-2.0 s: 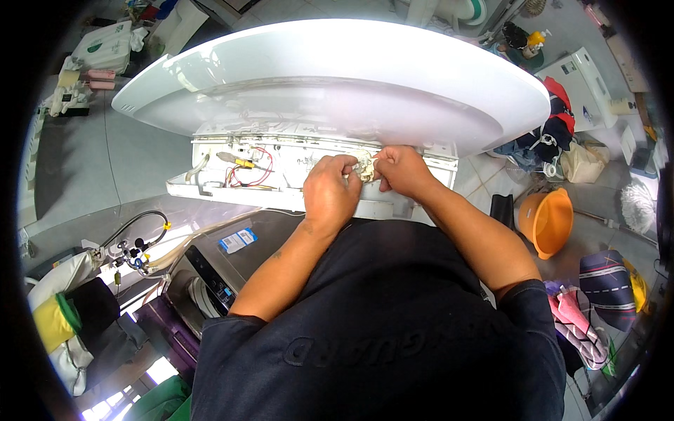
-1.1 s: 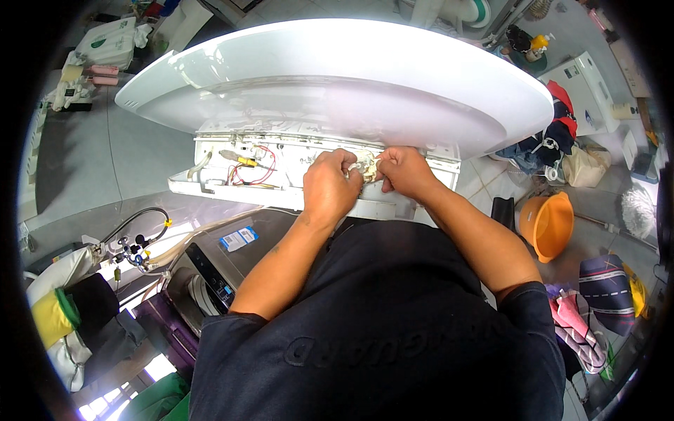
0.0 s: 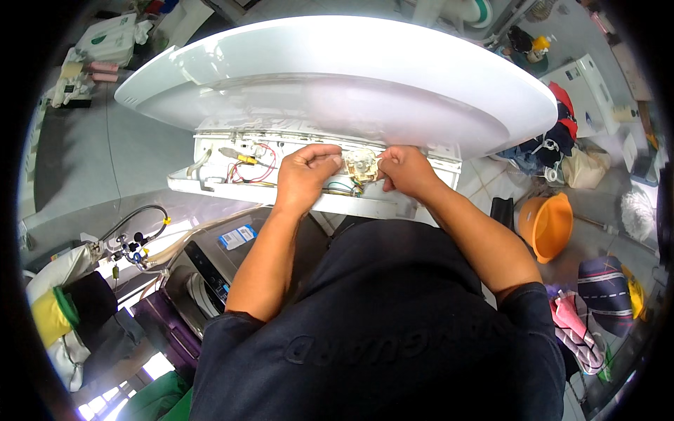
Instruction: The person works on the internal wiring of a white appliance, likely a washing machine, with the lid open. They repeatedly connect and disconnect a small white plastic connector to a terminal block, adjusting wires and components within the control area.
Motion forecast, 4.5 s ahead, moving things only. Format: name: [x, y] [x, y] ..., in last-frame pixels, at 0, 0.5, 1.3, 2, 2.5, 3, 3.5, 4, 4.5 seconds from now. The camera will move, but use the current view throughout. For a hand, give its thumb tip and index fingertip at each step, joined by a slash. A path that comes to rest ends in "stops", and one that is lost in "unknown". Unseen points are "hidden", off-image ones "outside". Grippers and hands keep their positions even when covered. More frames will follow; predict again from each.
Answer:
cream plastic terminal block with wires: [362, 165] [363, 165] [367, 167] [365, 165] [365, 165] [366, 165] [365, 165] [370, 167] [377, 166]
small white plastic connector: [342, 158] [338, 161] [350, 164] [354, 164] [357, 164] [359, 164] [359, 164] [360, 164] [366, 165]
left hand: [339, 159]/[339, 151] [333, 159]/[340, 151] [343, 164]/[352, 156] [352, 167]/[350, 161] [353, 165]/[349, 161] [353, 165]/[350, 162] [352, 164]/[350, 161] [359, 173]/[356, 159] [365, 172]/[362, 157]

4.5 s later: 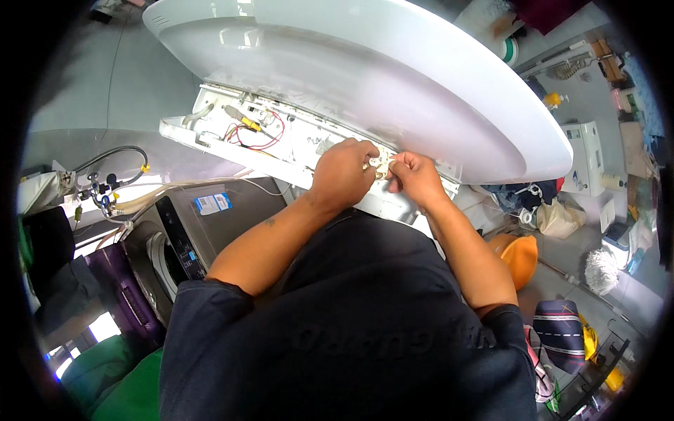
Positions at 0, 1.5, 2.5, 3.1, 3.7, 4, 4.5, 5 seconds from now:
left hand: [371, 169]/[372, 154] [363, 156]/[361, 152] [358, 156]/[359, 152] [361, 158]/[362, 154] [363, 157]/[363, 153] [361, 156]/[363, 152] [362, 154]/[362, 148] [364, 155]/[369, 153]

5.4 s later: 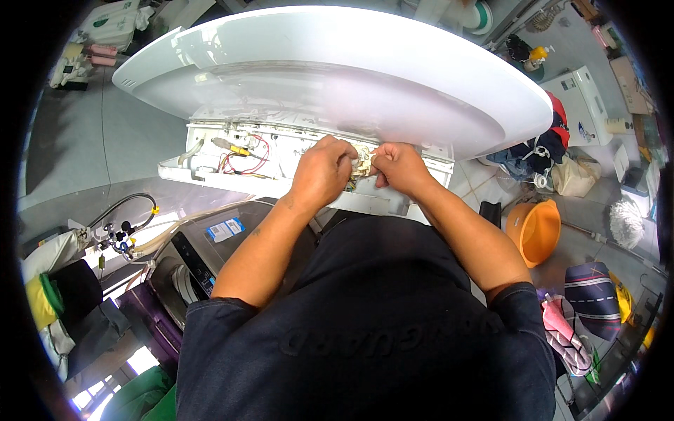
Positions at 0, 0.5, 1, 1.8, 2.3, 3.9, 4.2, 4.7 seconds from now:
left hand: [346, 157]/[352, 154] [350, 162]/[353, 155] [355, 163]/[352, 148] [355, 165]/[356, 149] [350, 167]/[351, 156] [349, 162]/[344, 143] [349, 161]/[348, 142] [344, 164]/[346, 153]

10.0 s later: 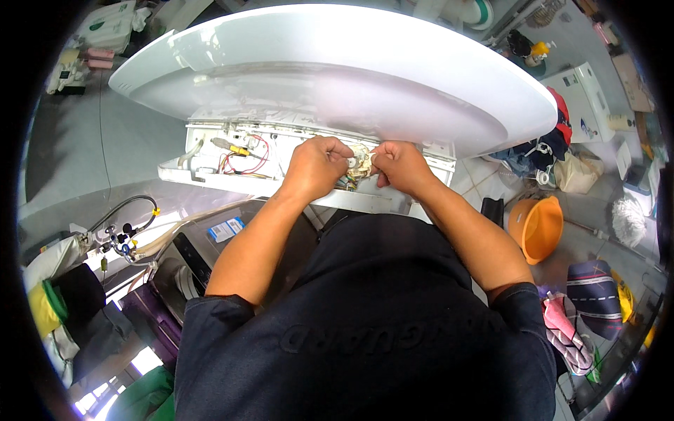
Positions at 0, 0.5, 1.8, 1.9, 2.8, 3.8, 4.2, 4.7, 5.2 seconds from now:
left hand: [343, 164]/[345, 157] [341, 162]/[341, 154] [352, 160]/[354, 153] [352, 160]/[355, 153] [349, 158]/[352, 152] [352, 157]/[350, 155] [353, 159]/[350, 154] [353, 161]/[348, 157] [355, 160]/[347, 142]

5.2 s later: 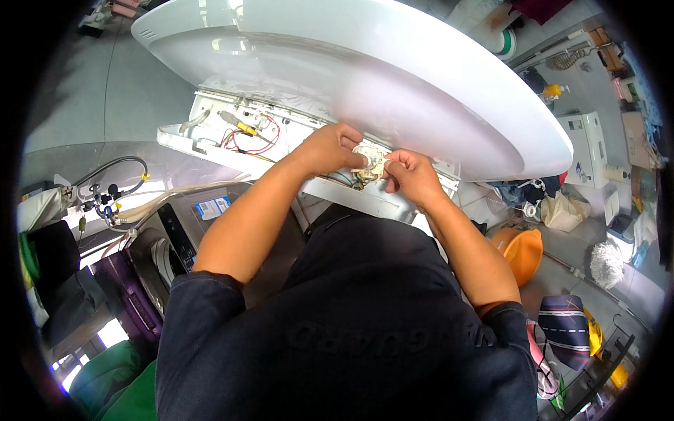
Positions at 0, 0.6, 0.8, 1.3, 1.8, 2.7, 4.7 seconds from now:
left hand: [365, 161]/[358, 142] [370, 166]/[374, 150] [373, 166]/[377, 150] [366, 170]/[378, 150] [367, 170]/[379, 150] [368, 166]/[374, 150] [361, 156]/[361, 146]

